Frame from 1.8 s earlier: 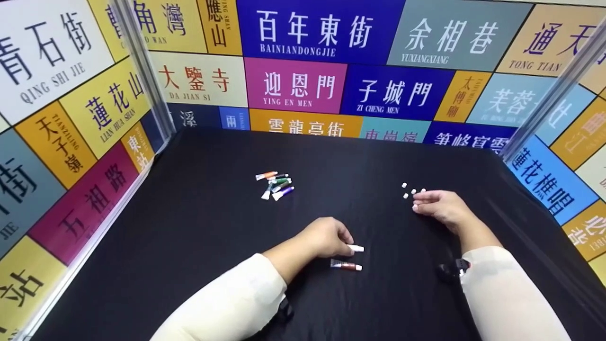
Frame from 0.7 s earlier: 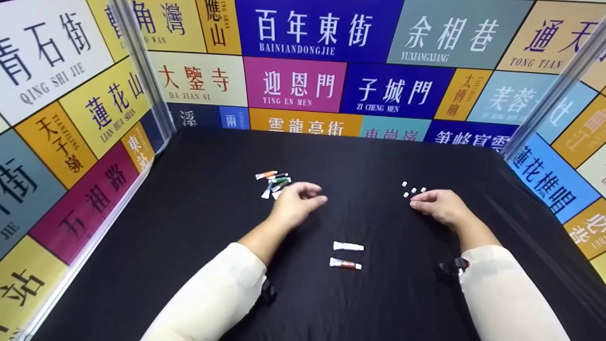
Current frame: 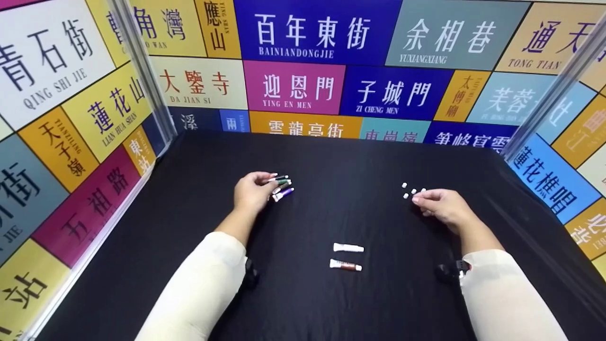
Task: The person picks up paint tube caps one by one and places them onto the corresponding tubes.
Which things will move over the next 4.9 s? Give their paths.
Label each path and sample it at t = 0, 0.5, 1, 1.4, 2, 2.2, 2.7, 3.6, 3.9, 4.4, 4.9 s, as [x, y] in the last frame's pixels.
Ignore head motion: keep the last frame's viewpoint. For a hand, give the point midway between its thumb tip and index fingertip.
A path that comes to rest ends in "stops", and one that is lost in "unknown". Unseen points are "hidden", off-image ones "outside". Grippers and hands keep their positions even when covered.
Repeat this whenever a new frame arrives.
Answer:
teal paint tube: hidden hidden hidden [272, 189] [273, 186] [276, 180] [302, 176] [322, 176] [333, 179] [341, 185] [349, 192]
small white cap: hidden [417, 186] [415, 182] [408, 185] [409, 184] [410, 184] [409, 186] [405, 192] [405, 196] [404, 201] [403, 204]
left hand: [280, 175] [276, 181] [277, 185] [277, 187] [279, 184] [283, 178] [310, 175] [328, 175] [340, 178] [349, 184] [358, 191]
right hand: [417, 195] [419, 182] [418, 180] [411, 183] [414, 183] [415, 184] [414, 183] [411, 192] [411, 195] [410, 201] [408, 204]

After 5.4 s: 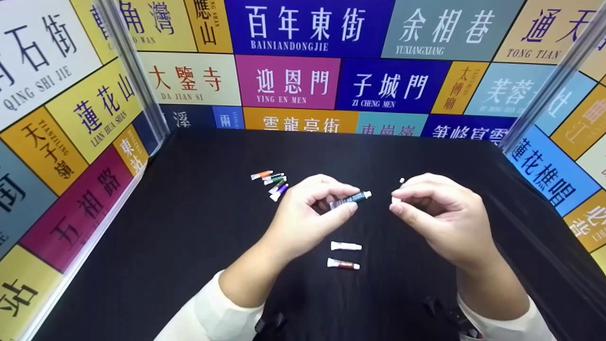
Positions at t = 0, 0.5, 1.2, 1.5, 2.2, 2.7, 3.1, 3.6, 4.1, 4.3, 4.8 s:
teal paint tube: [351, 199] [355, 204] [358, 210] [358, 213] [361, 212] [358, 210] stops
small white cap: [395, 200] [387, 202] [379, 207] [377, 210] [381, 209] [378, 207] [376, 207] [377, 206] stops
left hand: [360, 196] [365, 200] [369, 206] [371, 210] [372, 209] [369, 205] stops
right hand: [400, 200] [391, 203] [384, 206] [384, 209] [389, 202] [386, 208] [383, 204] [385, 202] [383, 205] stops

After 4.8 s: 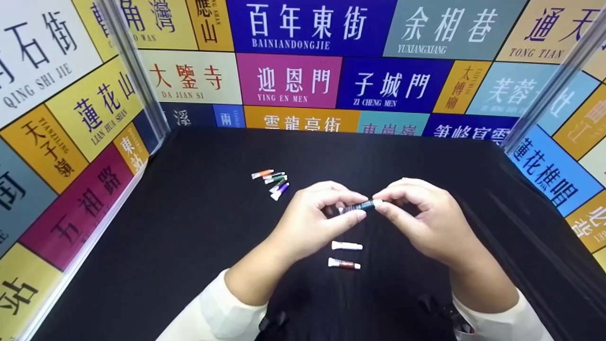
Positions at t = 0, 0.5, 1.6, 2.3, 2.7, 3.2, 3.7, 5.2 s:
teal paint tube: [360, 207] [359, 203] [352, 224] [349, 233] stops
small white cap: [377, 202] [375, 199] [362, 225] [358, 233] stops
small white cap: hidden hidden [418, 193] [418, 193] [418, 193] [418, 193] [418, 193] [415, 180]
left hand: [370, 204] [364, 201] [352, 221] [348, 228] [347, 231] [347, 228] [339, 217] [290, 186]
right hand: [382, 201] [380, 197] [426, 152] [428, 166] [427, 176] [423, 184] [420, 190] [416, 174]

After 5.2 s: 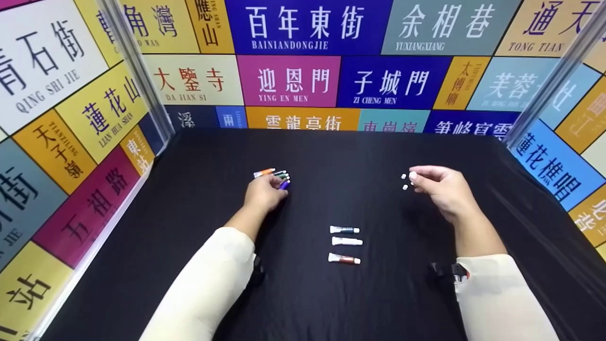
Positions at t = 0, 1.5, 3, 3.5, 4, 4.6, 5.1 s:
purple paint tube: [283, 186] [286, 187] [286, 180] [293, 175] [305, 168] [321, 166] [329, 170]
small white cap: [413, 175] [412, 168] [408, 173] [405, 179] [409, 185] [411, 192] [414, 202]
left hand: [291, 184] [290, 187] [294, 181] [300, 175] [311, 168] [326, 166] [333, 169]
right hand: [415, 170] [414, 165] [412, 171] [410, 176] [413, 185] [416, 191] [417, 201]

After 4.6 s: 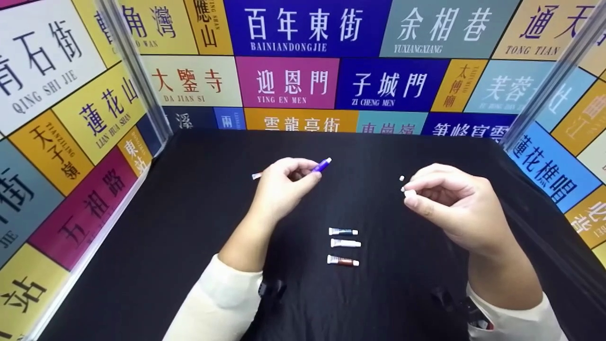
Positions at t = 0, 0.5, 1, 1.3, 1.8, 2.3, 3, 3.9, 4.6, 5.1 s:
purple paint tube: [320, 168] [328, 171] [342, 181] [351, 189] [359, 199] [364, 201] stops
small white cap: [410, 194] [413, 204] [403, 201] [401, 199] [397, 197] [391, 196] [384, 198] stops
left hand: [324, 168] [332, 171] [346, 179] [354, 188] [364, 196] [368, 198] stops
right hand: [414, 193] [416, 203] [406, 201] [404, 199] [400, 199] [397, 197] [392, 197] stops

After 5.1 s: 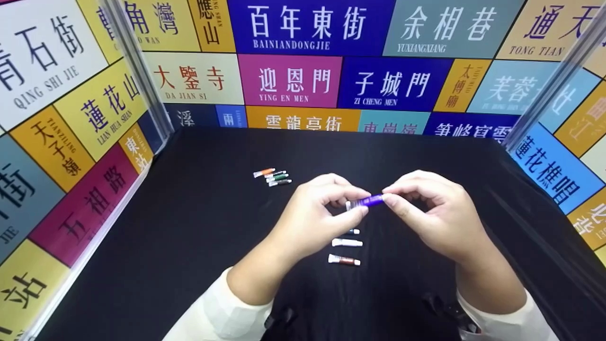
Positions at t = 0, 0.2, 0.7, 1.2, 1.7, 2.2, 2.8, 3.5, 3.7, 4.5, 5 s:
purple paint tube: [367, 202] [367, 201] [366, 198] [367, 200] [367, 201] [368, 200] [368, 200] [367, 200] [367, 199] [362, 203] [354, 208]
small white cap: [386, 197] [386, 196] [384, 193] [386, 196] [386, 196] [386, 195] [386, 196] [386, 195] [386, 194] [375, 201] [366, 206]
left hand: [372, 199] [372, 198] [370, 197] [372, 198] [372, 199] [372, 198] [372, 198] [372, 199] [372, 199] [363, 203] [354, 208]
right hand: [391, 194] [391, 193] [391, 196] [389, 195] [389, 195] [391, 190] [389, 194] [388, 194] [389, 193] [401, 179] [407, 168]

